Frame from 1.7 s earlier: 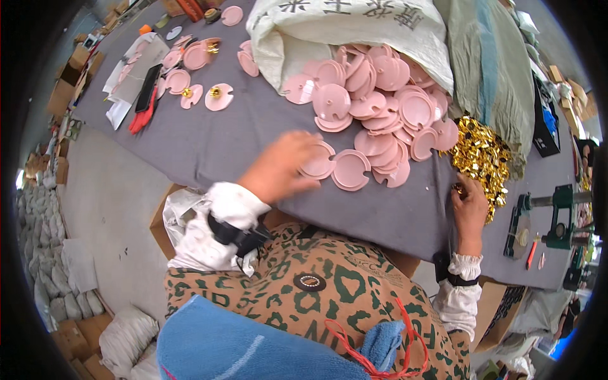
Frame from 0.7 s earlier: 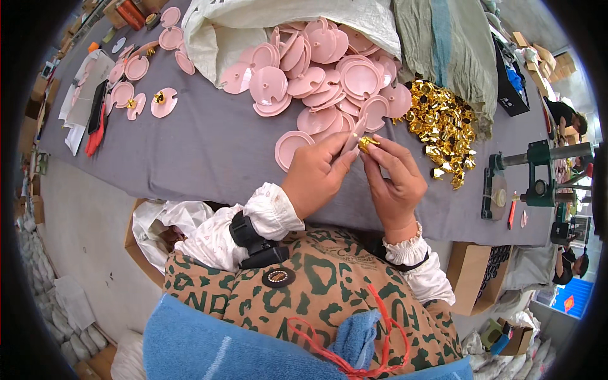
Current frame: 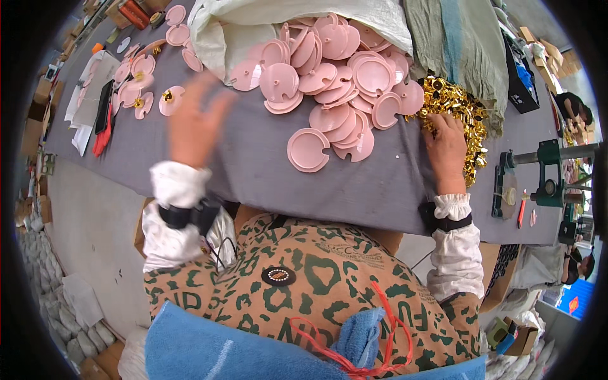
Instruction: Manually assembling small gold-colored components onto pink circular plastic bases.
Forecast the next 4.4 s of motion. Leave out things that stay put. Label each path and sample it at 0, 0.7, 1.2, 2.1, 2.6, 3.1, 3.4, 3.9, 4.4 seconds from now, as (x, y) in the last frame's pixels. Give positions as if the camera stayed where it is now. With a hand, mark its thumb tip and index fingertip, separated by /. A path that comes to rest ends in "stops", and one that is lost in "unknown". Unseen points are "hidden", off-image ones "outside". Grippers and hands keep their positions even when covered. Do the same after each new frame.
pink round plastic lid: (308, 150) (378, 123) (389, 131) (213, 64) hidden hidden hidden hidden hidden
gold knob: hidden (408, 142) (400, 141) (228, 64) hidden hidden hidden hidden hidden
pink round plastic lid: (279, 83) (279, 83) (279, 83) (279, 83) (280, 81) (377, 125) (382, 132) (354, 142) (152, 63)
gold knob: hidden hidden hidden (408, 146) (407, 150) (380, 141) (388, 143) (360, 148) (159, 64)
left hand: (231, 102)/(222, 79) (373, 122)/(377, 118) (384, 145)/(388, 128) (216, 74)/(217, 66) (284, 89)/(266, 64) (370, 141)/(370, 131) (375, 149)/(374, 136) (344, 146)/(345, 137) (201, 81)/(184, 67)
right hand: (427, 130)/(431, 117) (408, 151)/(414, 136) (401, 152)/(413, 139) (409, 149)/(410, 137) (405, 154)/(411, 141) (384, 154)/(392, 138) (392, 155)/(401, 142) (371, 153)/(369, 143) (430, 154)/(433, 144)

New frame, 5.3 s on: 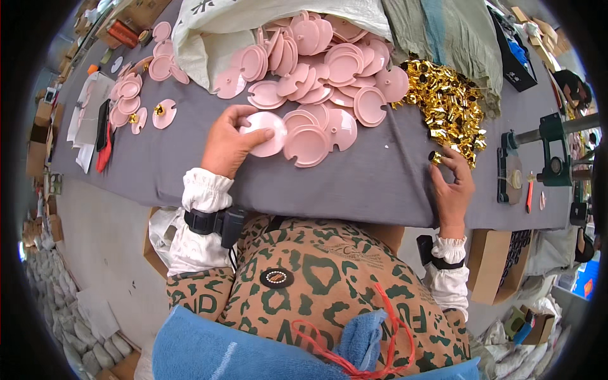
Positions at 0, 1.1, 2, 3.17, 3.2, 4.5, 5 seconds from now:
pink round plastic lid: (264, 134) (352, 123) (129, 93) hidden hidden hidden hidden
gold knob: (435, 158) (367, 138) (136, 97) stops
pink round plastic lid: hidden (348, 177) (349, 178) (357, 138) (357, 138) (273, 118) hidden
gold knob: hidden hidden (424, 137) (364, 152) (364, 152) (286, 127) hidden
left hand: (267, 134)/(253, 108) (344, 143)/(354, 127) (338, 201)/(351, 171) (354, 156)/(356, 142) (354, 156)/(355, 142) (272, 134)/(271, 123) (221, 111)/(211, 89)
right hand: (435, 163)/(442, 156) (359, 143)/(362, 129) (429, 150)/(434, 133) (376, 153)/(371, 140) (376, 153)/(372, 142) (388, 154)/(389, 137) (433, 155)/(436, 143)

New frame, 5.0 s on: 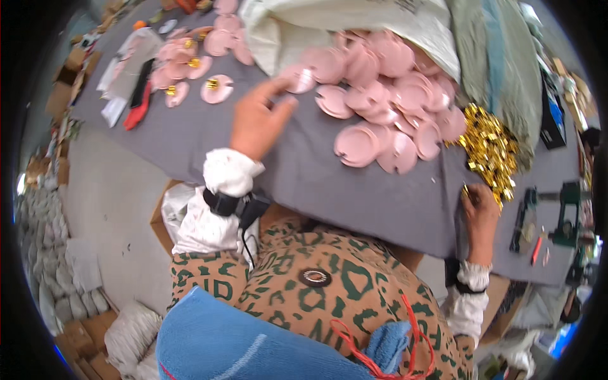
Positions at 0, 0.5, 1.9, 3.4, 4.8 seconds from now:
pink round plastic lid: (355, 144) (368, 136) hidden hidden hidden
gold knob: (466, 190) (427, 177) hidden hidden hidden
pink round plastic lid: (334, 101) (334, 101) (332, 101) (397, 151) hidden
gold knob: hidden (474, 199) (468, 196) (392, 160) hidden
left hand: (290, 104)/(284, 79) (368, 152)/(369, 138) (326, 118)/(333, 97) (367, 150)/(367, 138) (394, 160)/(409, 148)
right hand: (469, 198)/(473, 188) (427, 188)/(437, 171) (463, 201)/(471, 190) (400, 183)/(409, 161) (432, 184)/(438, 168)

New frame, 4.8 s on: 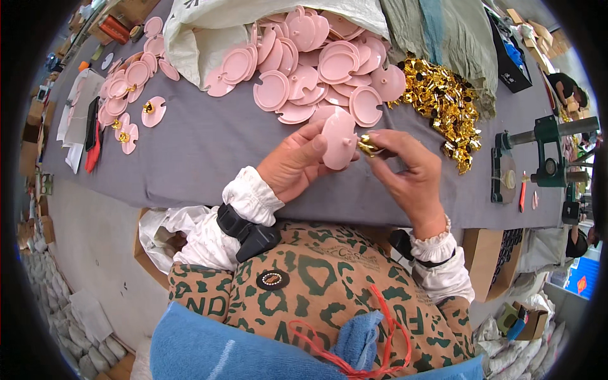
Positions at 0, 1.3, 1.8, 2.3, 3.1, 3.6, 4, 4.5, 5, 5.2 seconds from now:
pink round plastic lid: hidden hidden (271, 92) (271, 106) (347, 143) (346, 140) (328, 152) hidden hidden hidden
gold knob: hidden hidden hidden hidden hidden (353, 149) (334, 159) hidden hidden hidden
left hand: (321, 135)/(345, 120) (173, 72)/(157, 53) (276, 94)/(267, 69) (276, 121)/(268, 89) (344, 135)/(355, 127) (342, 153)/(351, 121) (321, 175)/(336, 128) (149, 87)/(132, 73) (152, 92)/(147, 79) (245, 103)/(243, 81)
right hand: (379, 152)/(380, 133) (391, 145)/(389, 131) (431, 181)/(430, 173) (444, 157)/(449, 143) (374, 167)/(372, 150) (353, 161)/(359, 142) (336, 159)/(328, 145) (381, 174)/(378, 161) (393, 182)/(390, 171) (396, 185)/(394, 175)

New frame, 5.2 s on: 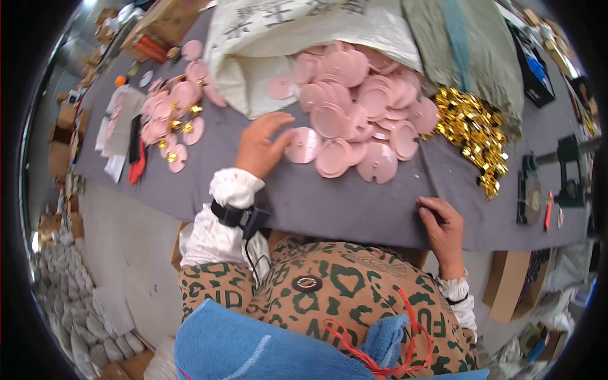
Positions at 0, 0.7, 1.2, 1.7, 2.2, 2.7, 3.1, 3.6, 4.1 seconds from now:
pink round plastic lid: (302, 144) (289, 132) (334, 160) (367, 179) (371, 180) (377, 180) (377, 181) (363, 190) hidden
gold knob: hidden (480, 182) (401, 177) (383, 184) (385, 189) (391, 188) (391, 189) hidden hidden
left hand: (285, 136)/(282, 116) (294, 134)/(291, 122) (330, 139)/(329, 126) (367, 157)/(375, 156) (375, 165)/(380, 155) (382, 172)/(383, 157) (380, 170)/(382, 160) (363, 168)/(368, 163) (179, 110)/(173, 106)
right hand: (423, 210)/(421, 201) (475, 182)/(482, 170) (401, 188)/(407, 166) (385, 193)/(388, 177) (385, 201)/(387, 183) (391, 199)/(393, 184) (392, 200)/(394, 178) (372, 203)/(370, 184) (413, 203)/(411, 189)

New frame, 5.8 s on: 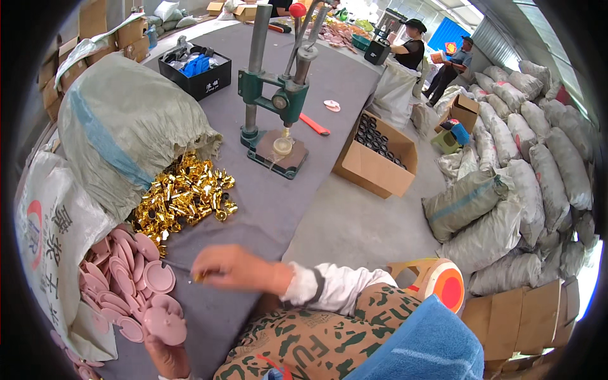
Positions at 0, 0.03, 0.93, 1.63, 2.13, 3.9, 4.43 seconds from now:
pink round plastic lid: (165, 325) (168, 323) (193, 331) (194, 330) (184, 322) hidden hidden
gold knob: (199, 277) (193, 291) (199, 321) (202, 318) (200, 313) hidden hidden
left hand: (151, 335)/(150, 304) (153, 333)/(153, 301) (175, 326)/(188, 303) (178, 329)/(189, 306) (201, 331)/(178, 306) (149, 313)/(124, 305) (156, 318)/(128, 313)
right hand: (211, 274)/(201, 264) (207, 288)/(197, 278) (211, 327)/(197, 319) (212, 320)/(195, 316) (207, 319)/(194, 308) (232, 219)/(220, 203) (237, 221)/(230, 214)

